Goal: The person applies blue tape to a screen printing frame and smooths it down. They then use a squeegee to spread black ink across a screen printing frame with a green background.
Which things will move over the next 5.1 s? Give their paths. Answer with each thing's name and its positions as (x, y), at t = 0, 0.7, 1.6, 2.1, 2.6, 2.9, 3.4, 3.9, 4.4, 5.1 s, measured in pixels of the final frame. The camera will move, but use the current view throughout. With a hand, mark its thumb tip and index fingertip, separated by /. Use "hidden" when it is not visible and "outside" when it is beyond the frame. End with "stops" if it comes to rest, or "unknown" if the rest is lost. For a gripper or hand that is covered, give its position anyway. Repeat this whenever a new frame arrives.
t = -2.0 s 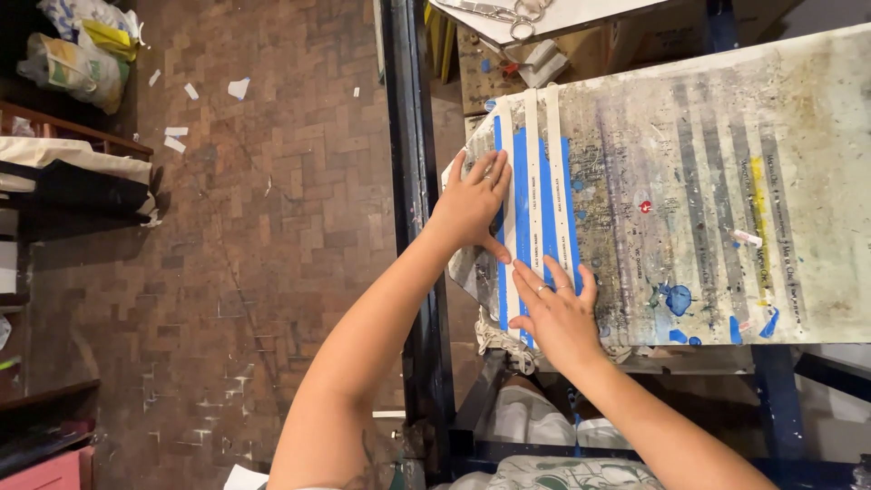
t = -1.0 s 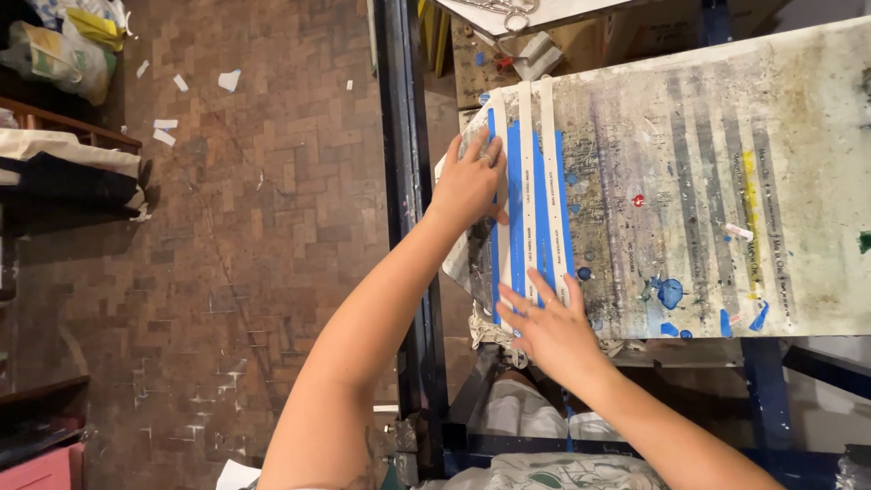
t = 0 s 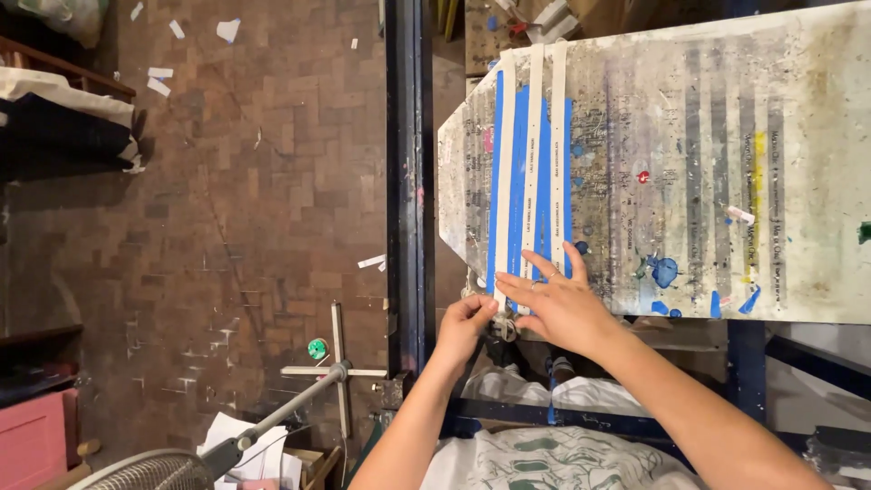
cream fabric ribbon: (531, 174) (531, 174) (531, 174) (531, 174) (533, 179) (534, 182) (560, 198) (542, 194) (534, 187) (534, 190)
left hand: (499, 300)/(500, 304) (501, 299)/(500, 304) (563, 139)/(519, 83) (529, 170)/(495, 116) (516, 362)/(514, 320) (527, 351)/(530, 328) (590, 322)/(625, 306) (538, 344)/(563, 328) (514, 343)/(530, 327) (517, 346)/(531, 333)
right hand: (518, 326)/(499, 287) (520, 334)/(503, 294) (522, 321)/(501, 293) (529, 353)/(508, 327) (529, 334)/(526, 321) (542, 329)/(533, 327) (599, 388)/(597, 391) (536, 301)/(539, 290) (522, 304)/(534, 294) (526, 303)/(535, 296)

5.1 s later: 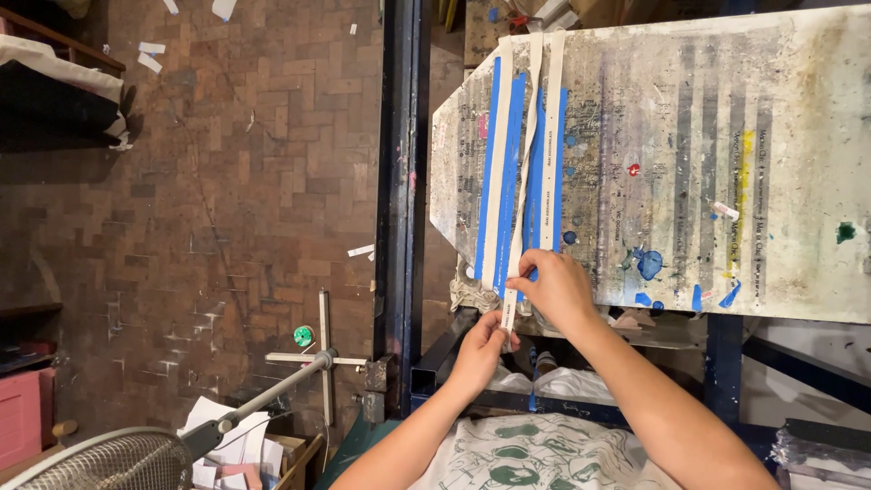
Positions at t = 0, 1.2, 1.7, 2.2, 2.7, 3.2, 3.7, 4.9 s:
cream fabric ribbon: (524, 177) (528, 126) (518, 163) (540, 150) (571, 131) (558, 131) (559, 127) (584, 120)
left hand: (501, 332)/(515, 320) outside (510, 275)/(497, 271) (542, 174)/(534, 190) outside (552, 30)/outside (547, 37)/outside (541, 147)/(539, 61)
right hand: (511, 289)/(521, 282) (509, 288)/(525, 275) (512, 285)/(516, 261) (507, 279)/(536, 207) (510, 285)/(549, 212) (509, 286)/(548, 214) (513, 289)/(534, 217) (508, 290)/(523, 222)

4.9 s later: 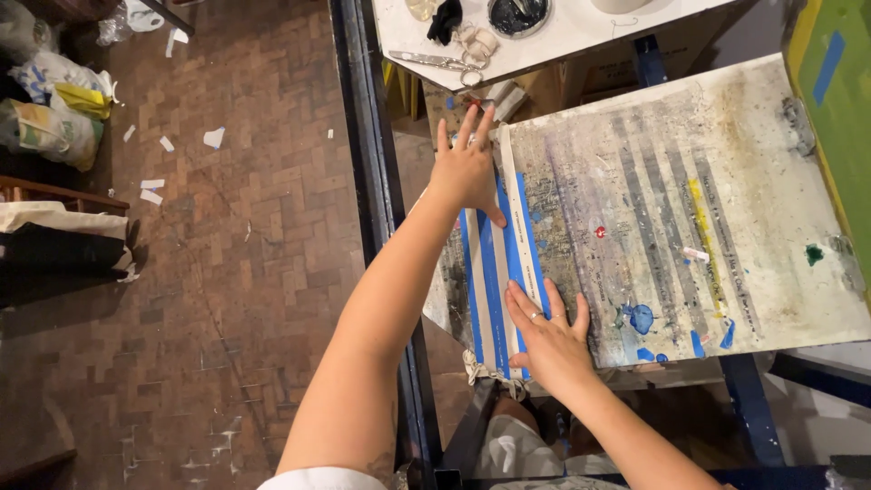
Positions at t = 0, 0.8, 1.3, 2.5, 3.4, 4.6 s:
cream fabric ribbon: (523, 241) (523, 241) (523, 241) (523, 241) (524, 258) (561, 271)
left hand: (509, 225)/(490, 152) (497, 257)/(500, 239) (511, 385)/(518, 358) (539, 222)/(490, 165) (529, 418)/(516, 373) (576, 419)/(602, 390)
right hand: (510, 366)/(509, 295) (511, 368)/(513, 313) (553, 403)/(550, 383) (555, 420)/(565, 373) (559, 393)/(552, 396) (596, 340)/(566, 340)

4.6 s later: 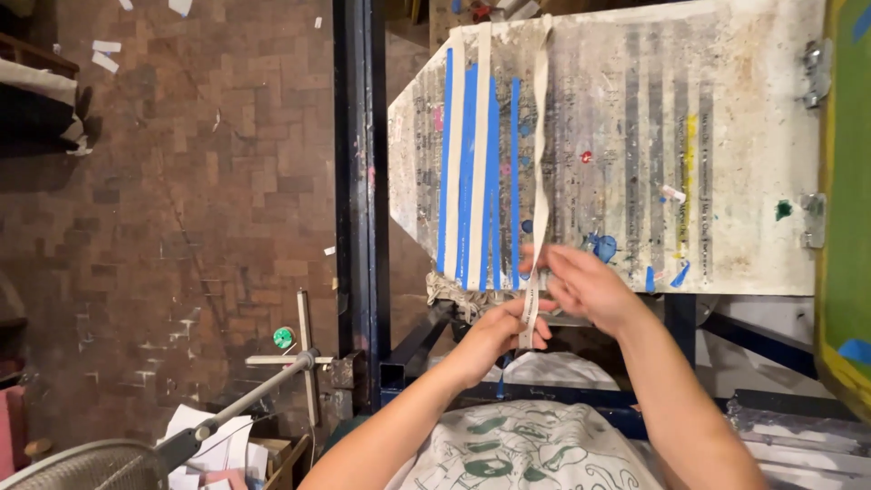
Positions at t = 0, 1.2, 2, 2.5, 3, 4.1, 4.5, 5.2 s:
cream fabric ribbon: (540, 170) (523, 163) (518, 162) (536, 129) (515, 131) (501, 151) (499, 149) (518, 140)
left hand: (523, 327)/(553, 306) (510, 338)/(513, 313) (524, 52)/(540, 63) outside unknown
right hand: (558, 257)/(530, 254) (507, 281)/(514, 272) (504, 277)/(532, 199) (506, 275)/(521, 260) (507, 279)/(514, 275) (508, 280)/(510, 264) (508, 278)/(510, 265) (501, 273)/(516, 231)

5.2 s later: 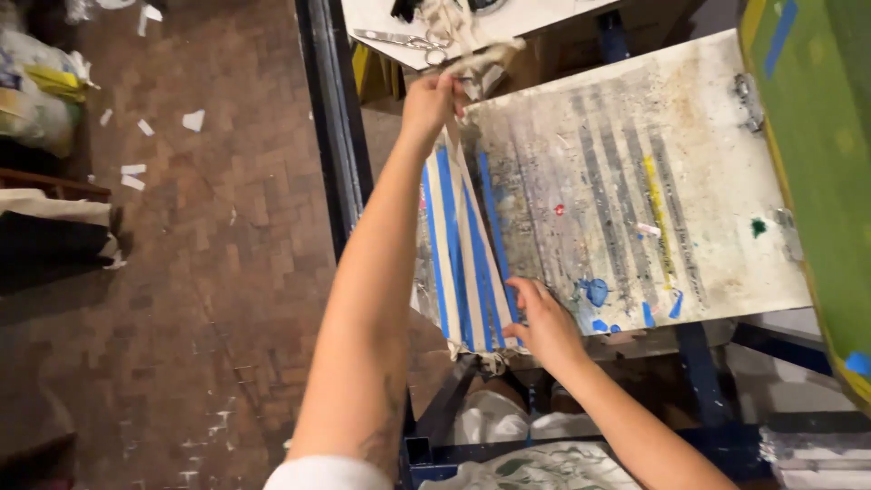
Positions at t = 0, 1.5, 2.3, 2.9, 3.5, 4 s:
left hand: (449, 71)/(466, 84) (477, 122)/(462, 118) (488, 207)/(466, 132) (494, 260)/(491, 215) (520, 189)/(475, 127) (489, 129)/(468, 111)
right hand: (503, 330)/(509, 287) (500, 337)/(496, 282) (510, 344)/(493, 292) (547, 366)/(512, 330) (558, 373)/(511, 332) (497, 330)/(489, 312)

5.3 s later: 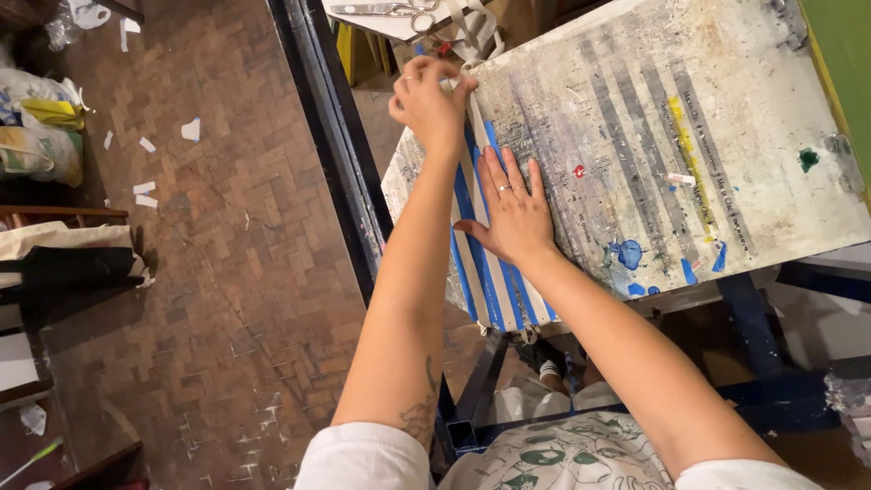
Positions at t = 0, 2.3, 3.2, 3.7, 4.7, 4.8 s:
cream fabric ribbon: (464, 252) (419, 303) hidden hidden hidden hidden
green screen printing frame: (844, 75) hidden (559, 255) (550, 240) stops
squeegee: outside outside outside outside (432, 114) (442, 111)
left hand: (473, 82)/(452, 75) (486, 314)/(492, 327) (525, 388)/(540, 371) (530, 433)/(530, 393) (436, 149)/(401, 87) (440, 133)/(426, 104)

